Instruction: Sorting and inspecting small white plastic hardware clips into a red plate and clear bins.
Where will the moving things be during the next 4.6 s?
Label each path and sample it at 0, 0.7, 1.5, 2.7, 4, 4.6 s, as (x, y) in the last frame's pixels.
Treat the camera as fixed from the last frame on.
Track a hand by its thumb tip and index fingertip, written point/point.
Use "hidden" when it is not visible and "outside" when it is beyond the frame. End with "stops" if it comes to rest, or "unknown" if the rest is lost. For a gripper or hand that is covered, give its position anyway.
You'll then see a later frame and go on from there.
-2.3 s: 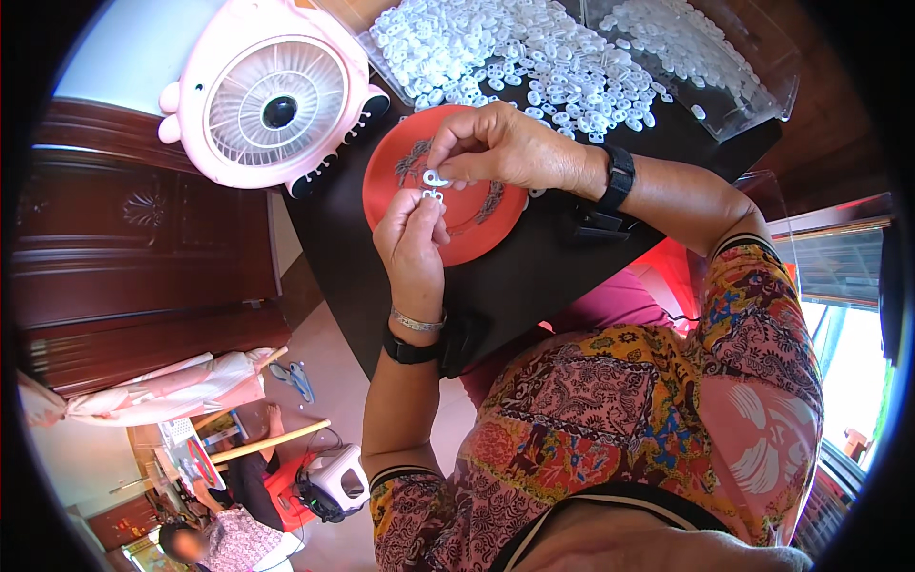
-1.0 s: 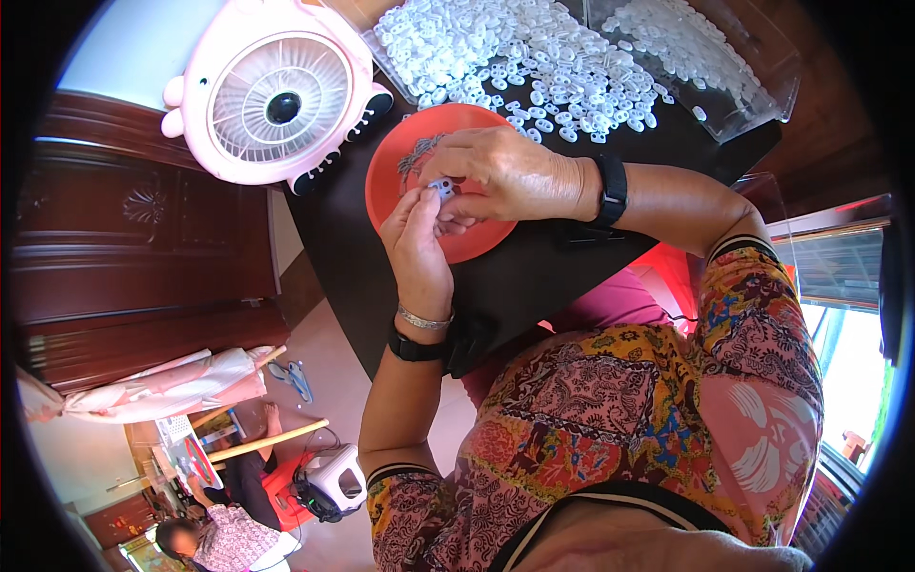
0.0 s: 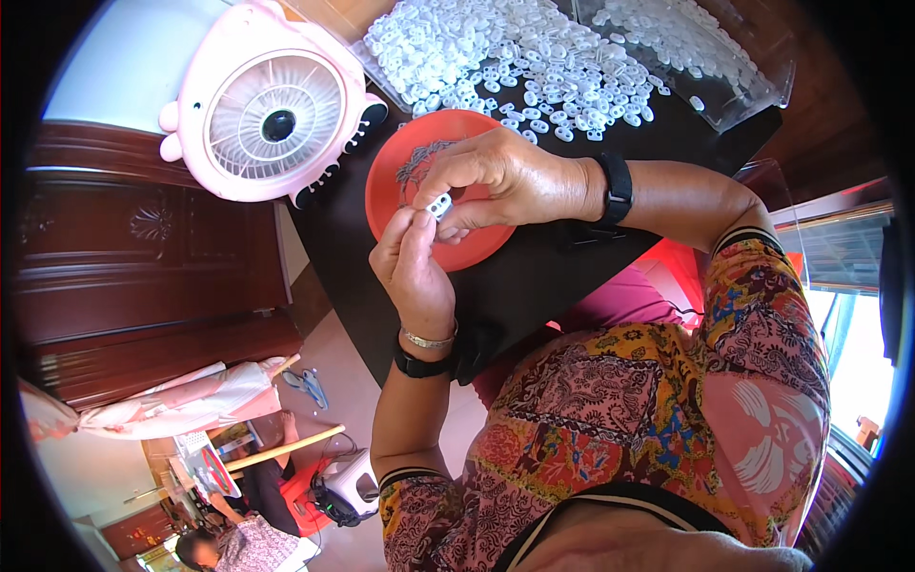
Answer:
left hand: (421, 212)/(443, 216) (426, 211)/(440, 217) (426, 208)/(447, 208) (408, 208)/(428, 206) (420, 209)/(438, 218) (418, 211)/(435, 233)

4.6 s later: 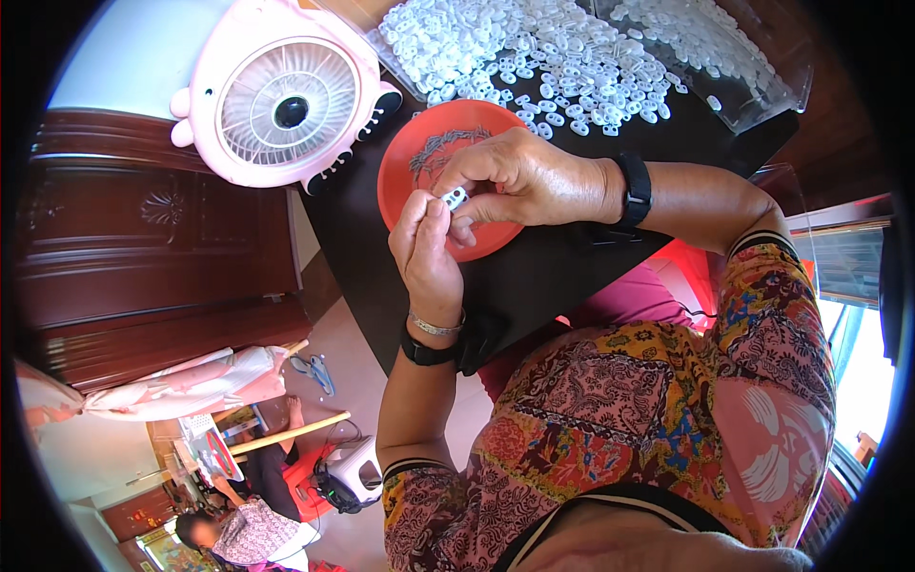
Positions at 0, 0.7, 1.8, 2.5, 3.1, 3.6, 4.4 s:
left hand: (431, 200)/(448, 223) (435, 201)/(457, 215) (434, 210)/(460, 212) (428, 198)/(447, 192) (434, 195)/(454, 196) (437, 195)/(456, 196) (459, 193)/(472, 198)
right hand: (465, 223)/(444, 202) (464, 225)/(466, 210) (465, 232)/(470, 208) outside (541, 83)/(535, 76) (554, 85)/(547, 79) (475, 191)/(473, 180)

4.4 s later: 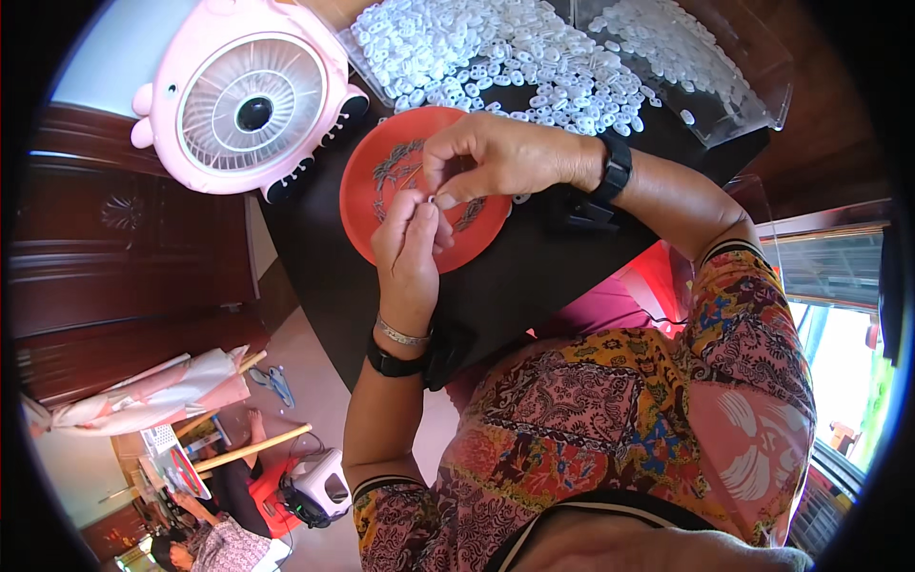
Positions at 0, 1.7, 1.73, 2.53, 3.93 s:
red plastic plate: (425, 189) (436, 184) (435, 184) (445, 191) (445, 191)
white plastic clip base: (430, 199) (347, 204) (345, 205) (342, 205) (412, 200)
left hand: (426, 204)/(438, 209) (340, 205)/(350, 184) (338, 207)/(348, 185) (332, 210)/(341, 194) (406, 203)/(422, 209)
right hand: (443, 203)/(441, 191) (473, 115)/(454, 94) (472, 116)/(454, 94) (483, 167)/(484, 155) (427, 161)/(435, 168)

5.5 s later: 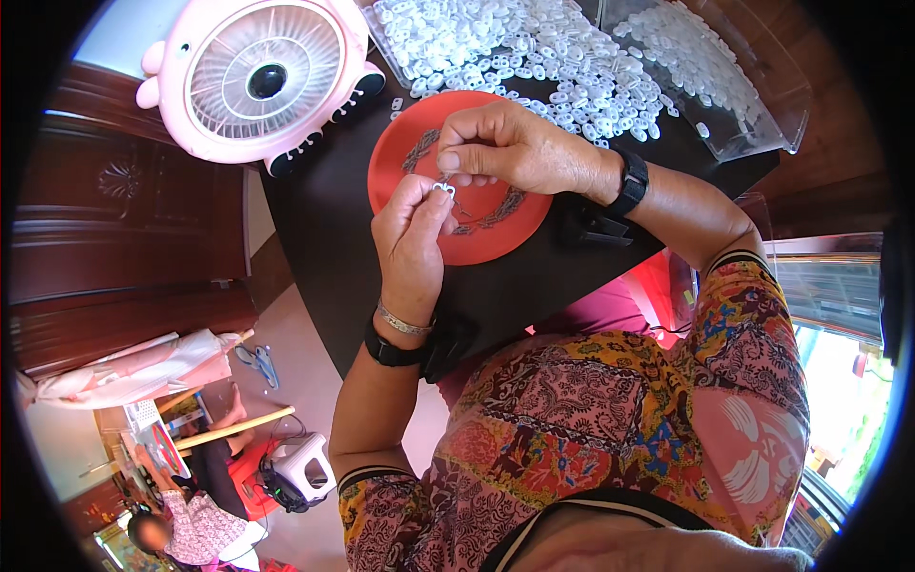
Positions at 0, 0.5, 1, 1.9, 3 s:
right hand: (443, 166)/(454, 179) (441, 171)/(451, 178) (440, 174)/(449, 178) (444, 181)/(453, 181) (518, 79)/(516, 74)

